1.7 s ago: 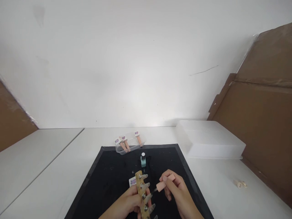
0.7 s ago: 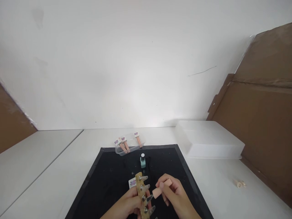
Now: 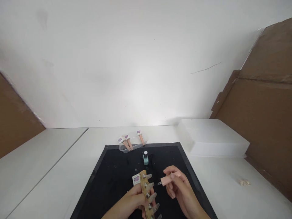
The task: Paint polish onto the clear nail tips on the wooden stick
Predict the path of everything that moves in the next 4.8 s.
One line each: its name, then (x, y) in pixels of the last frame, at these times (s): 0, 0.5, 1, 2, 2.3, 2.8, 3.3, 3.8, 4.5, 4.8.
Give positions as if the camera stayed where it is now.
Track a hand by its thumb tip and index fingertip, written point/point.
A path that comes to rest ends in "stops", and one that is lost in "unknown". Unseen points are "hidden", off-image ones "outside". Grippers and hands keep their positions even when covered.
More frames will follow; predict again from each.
pink-handled nail polish brush: (169, 178) (169, 183) (169, 185) (168, 184) (171, 183) (170, 182) (169, 182) (167, 185) (168, 183) (165, 186)
left hand: (149, 205)/(153, 195) (148, 200)/(152, 191) (150, 197)/(154, 189) (151, 197)/(154, 189) (151, 198)/(154, 191) stops
right hand: (170, 171)/(164, 174) (171, 177)/(165, 185) (162, 185)/(160, 194) (161, 182)/(162, 195) (165, 181)/(165, 194) (164, 179)/(167, 193) (163, 180)/(167, 196) (161, 182)/(162, 198) (163, 179)/(163, 193) (159, 185)/(158, 196)

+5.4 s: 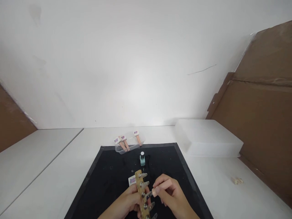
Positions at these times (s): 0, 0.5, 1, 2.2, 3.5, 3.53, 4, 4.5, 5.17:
pink-handled nail polish brush: (161, 188) (164, 183) (164, 181) (160, 183) (161, 178) (161, 179) (161, 178) (162, 178) (162, 182)
right hand: (154, 186)/(154, 200) (159, 179)/(161, 193) (159, 174)/(161, 187) (156, 183)/(153, 186) (158, 174)/(155, 182) (158, 175)/(155, 182) (156, 175)/(157, 183) (159, 172)/(158, 181) (159, 182)/(156, 183)

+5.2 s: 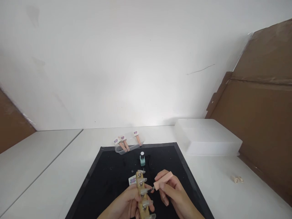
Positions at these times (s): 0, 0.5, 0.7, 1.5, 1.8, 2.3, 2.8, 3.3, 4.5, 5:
right hand: (160, 181)/(156, 182) (159, 185)/(156, 189) (159, 184)/(155, 183) (160, 180)/(156, 176) (161, 180)/(156, 176) (158, 184)/(153, 179) (154, 188)/(150, 186) (155, 185)/(151, 183) (154, 186)/(151, 189) (157, 180)/(158, 185)

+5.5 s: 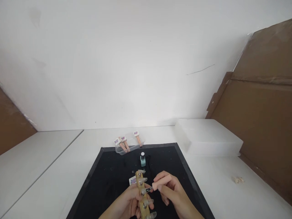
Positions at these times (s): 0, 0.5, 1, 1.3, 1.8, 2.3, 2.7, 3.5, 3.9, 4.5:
right hand: (157, 184)/(156, 189) (157, 183)/(155, 188) (159, 179)/(156, 181) (157, 182)/(155, 188) (156, 184)/(153, 190) (158, 180)/(155, 185) (159, 173)/(158, 178) (157, 174)/(157, 180) (157, 177)/(153, 180) (158, 175)/(154, 181)

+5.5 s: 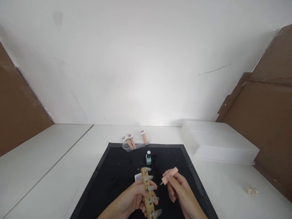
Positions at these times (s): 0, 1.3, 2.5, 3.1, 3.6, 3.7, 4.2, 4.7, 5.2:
wooden stick with clear nail tips: (148, 192) (151, 188) (150, 188) (151, 191) (152, 190) (152, 190) (152, 189) (152, 186) (152, 182)
pink-handled nail polish brush: (169, 176) (168, 184) (170, 180) (172, 180) (172, 183) (173, 182) (175, 177) (177, 182) (175, 184)
left hand: (149, 193)/(155, 186) (152, 192)/(156, 188) (152, 192)/(159, 188) (152, 194)/(157, 187) (161, 191)/(159, 185) (163, 193)/(161, 185) (161, 192)/(159, 184) (158, 184)/(157, 176) (156, 186)/(153, 175)
right hand: (167, 170)/(162, 178) (164, 186)/(159, 188) (166, 178)/(166, 186) (169, 179)/(167, 186) (169, 183)/(165, 189) (169, 182)/(166, 188) (172, 175)/(169, 181) (174, 177)/(167, 186) (171, 179)/(167, 192)

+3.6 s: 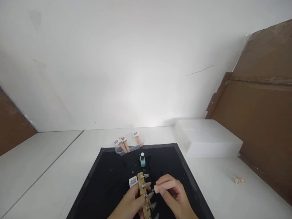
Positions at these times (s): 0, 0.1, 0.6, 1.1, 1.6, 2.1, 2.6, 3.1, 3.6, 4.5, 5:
wooden stick with clear nail tips: (144, 196) (145, 196) (145, 195) (145, 192) (144, 187) (147, 191) (147, 190) (146, 192) (147, 195) (149, 199) (152, 200)
pink-handled nail polish brush: (164, 187) (164, 185) (167, 179) (168, 185) (166, 187) (166, 186) (164, 190) (166, 184) (167, 184) (167, 186) (163, 191)
left hand: (154, 197)/(152, 189) (155, 197)/(154, 189) (154, 197)/(152, 189) (150, 190)/(149, 180) (148, 191)/(146, 180) (150, 196)/(149, 185) (150, 194)/(150, 184) (150, 196)/(149, 187) (151, 202)/(150, 189) (150, 195)/(151, 188) (154, 200)/(152, 191)
right hand: (160, 187)/(157, 194) (161, 186)/(157, 193) (164, 178)/(161, 185) (165, 180)/(159, 191) (162, 182)/(158, 197) (161, 181)/(158, 193) (161, 185)/(157, 202) (162, 177)/(158, 192) (163, 178)/(158, 190) (164, 181)/(157, 193) (160, 188)/(155, 197)

